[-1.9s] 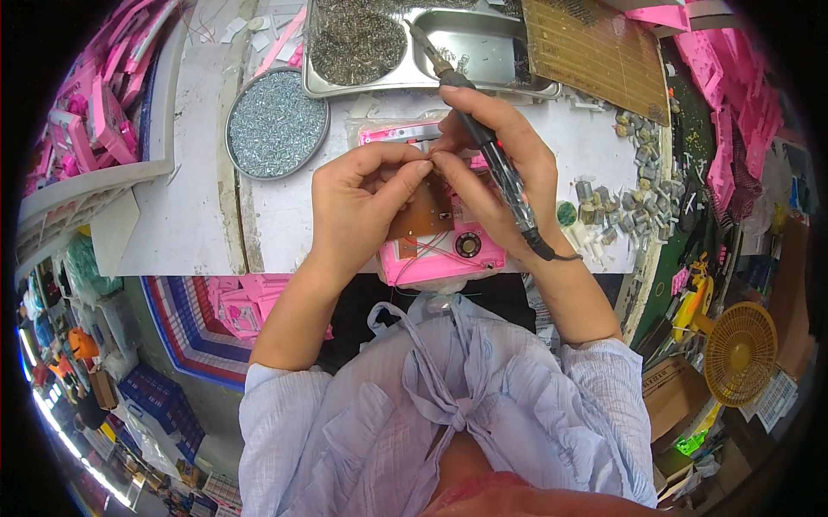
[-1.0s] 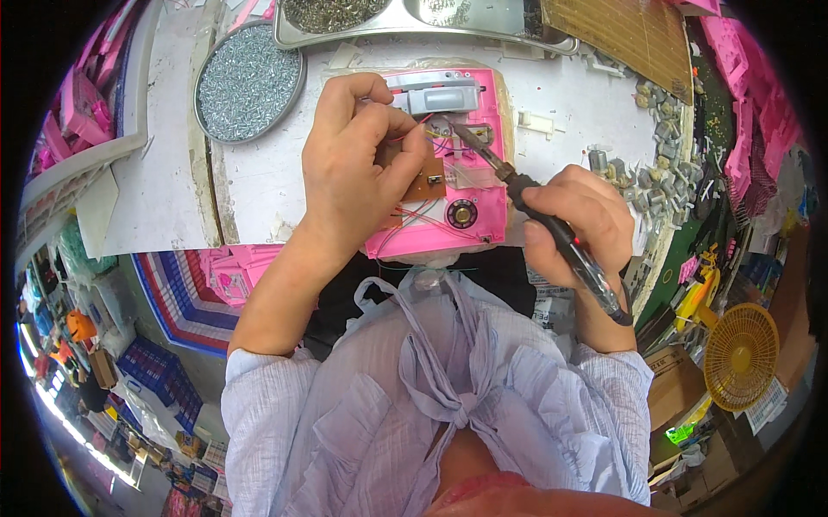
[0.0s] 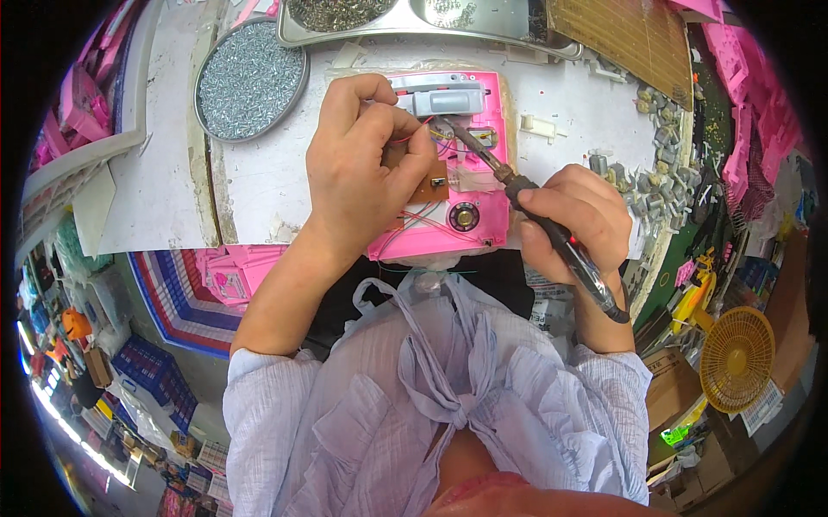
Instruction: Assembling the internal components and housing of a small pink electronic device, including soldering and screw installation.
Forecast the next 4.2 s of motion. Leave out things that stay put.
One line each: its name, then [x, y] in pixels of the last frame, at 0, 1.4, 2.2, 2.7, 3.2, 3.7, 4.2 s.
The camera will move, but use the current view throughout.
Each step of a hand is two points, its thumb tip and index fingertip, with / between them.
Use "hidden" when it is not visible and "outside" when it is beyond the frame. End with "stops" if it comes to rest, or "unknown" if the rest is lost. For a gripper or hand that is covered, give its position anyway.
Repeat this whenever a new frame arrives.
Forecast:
black soldering iron: [541, 212] [538, 201] [565, 223] [540, 210] [536, 203] [555, 215] [565, 217]
right hand: [519, 210]/[524, 191] [514, 195]/[515, 174] [539, 220]/[547, 196] [518, 205]/[521, 182] [513, 199]/[515, 174] [531, 209]/[538, 189] [539, 212]/[549, 191]

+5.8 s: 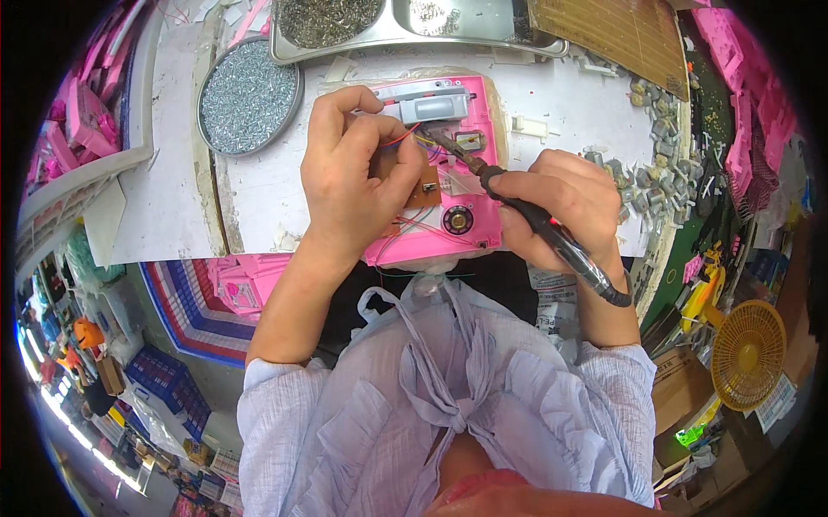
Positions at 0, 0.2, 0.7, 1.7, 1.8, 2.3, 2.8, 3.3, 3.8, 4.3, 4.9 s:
black soldering iron: [527, 208] [525, 207] [538, 213] [583, 214] [606, 205] [514, 156] [573, 256] [560, 251] [585, 248] [589, 252] [561, 251]
left hand: [404, 141]/[395, 131] [405, 140]/[396, 130] [404, 139]/[395, 129] [423, 174]/[415, 155] [451, 203]/[460, 186] [450, 178]/[447, 164] [438, 206]/[442, 196] [442, 207]/[443, 196] [436, 206]/[447, 194] stops
right hand: [505, 200]/[503, 178] [503, 200]/[503, 175] [517, 207]/[517, 187] [560, 208]/[570, 183] [586, 209]/[605, 173] [483, 172]/[488, 115] [553, 259]/[550, 238] [540, 257]/[533, 229] [569, 251]/[566, 227] [574, 259]/[573, 233] [541, 258]/[535, 232]

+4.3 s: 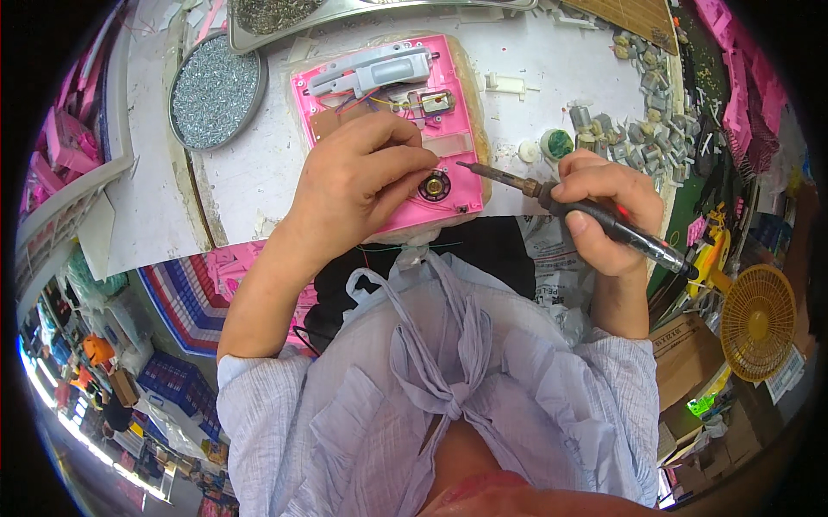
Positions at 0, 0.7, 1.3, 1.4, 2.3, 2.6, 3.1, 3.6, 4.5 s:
black soldering iron: [580, 209] [537, 203] [552, 199] [568, 205] [591, 207] [570, 208] [547, 205] [576, 218] [750, 221]
right hand: [564, 218]/[560, 189] [528, 220]/[518, 192] [540, 200]/[530, 176] [559, 213]/[552, 182] [572, 211]/[565, 177] [544, 216]/[539, 190] [529, 217]/[523, 188] [559, 221]/[560, 191] [750, 190]/[746, 188]

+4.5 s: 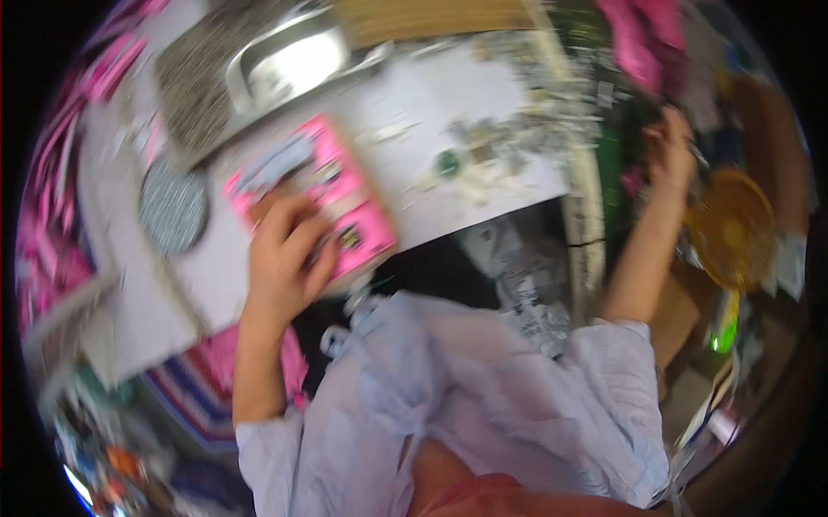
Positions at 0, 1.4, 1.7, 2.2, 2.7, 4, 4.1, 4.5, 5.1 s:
black soldering iron: [675, 140] [666, 124] [666, 124] hidden hidden hidden hidden hidden hidden
pink plastic back cover: hidden hidden hidden hidden outside [317, 198] [312, 200] [312, 210] [320, 203]
left hand: [327, 237]/[326, 224] [313, 209]/[315, 181] [316, 209]/[318, 180] [319, 210]/[316, 182] [314, 182]/[318, 165] [296, 228]/[240, 180] [290, 236]/[240, 190] [303, 257]/[251, 219] [305, 305]/[298, 293]
right hand: [668, 112]/[664, 112] [339, 166]/[355, 150] [350, 177]/[354, 168] outside outside [378, 218]/[370, 167] [369, 217]/[357, 167] [373, 236]/[341, 178] [378, 232]/[347, 191]

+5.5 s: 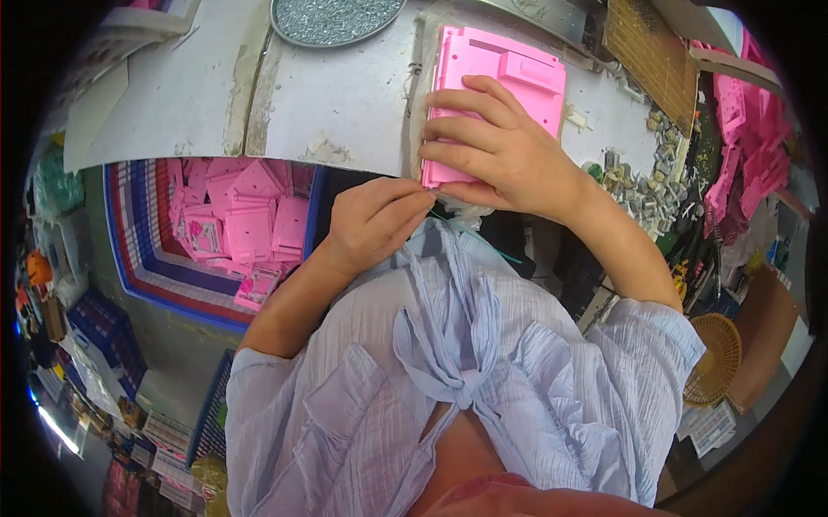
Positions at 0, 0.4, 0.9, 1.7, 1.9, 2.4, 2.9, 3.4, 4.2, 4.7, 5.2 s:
left hand: [422, 204]/[426, 195] [422, 203]/[421, 196] [388, 188]/[417, 165] [329, 15]/[323, 13] [329, 9]/[323, 6] [401, 33]/[392, 41] [460, 64]/[434, 57] [318, 7]/[305, 10] [518, 167]/[525, 157] [326, 6]/outside outside
right hand: [452, 186]/[431, 152] [449, 183]/[428, 152] [449, 185]/[413, 120] outside outside [545, 60]/[551, 60] outside outside [558, 137]/[560, 123] unknown

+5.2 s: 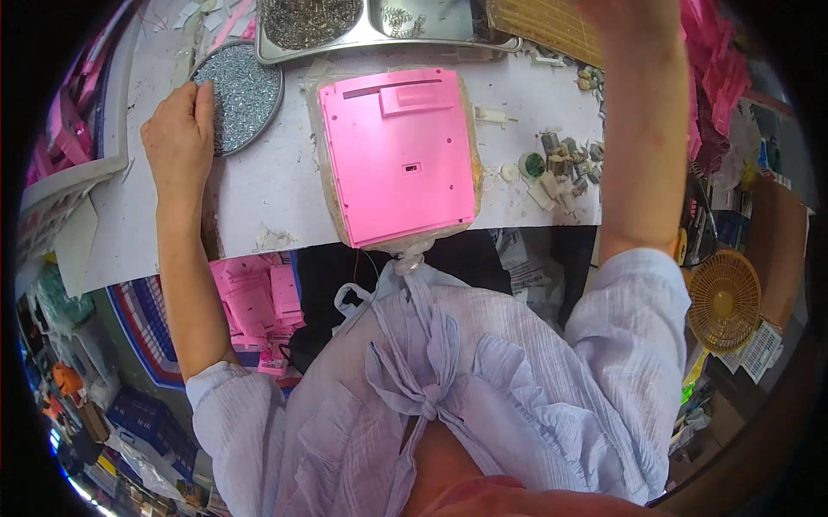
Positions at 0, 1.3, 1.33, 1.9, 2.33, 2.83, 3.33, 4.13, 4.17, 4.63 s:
gray electric screwdriver: hidden [649, 268] [646, 268] [638, 244] [652, 189] [628, 45] [684, 142] outside outside outside
left hand: [211, 91]/[202, 98] [420, 192]/[410, 193] [419, 193]/[407, 194] [426, 197]/[413, 186] [426, 196]/[420, 185] [423, 202]/[412, 197] [415, 204]/[407, 199] [246, 107]/[238, 101] [247, 106]/[240, 101] [249, 94]/[241, 96]

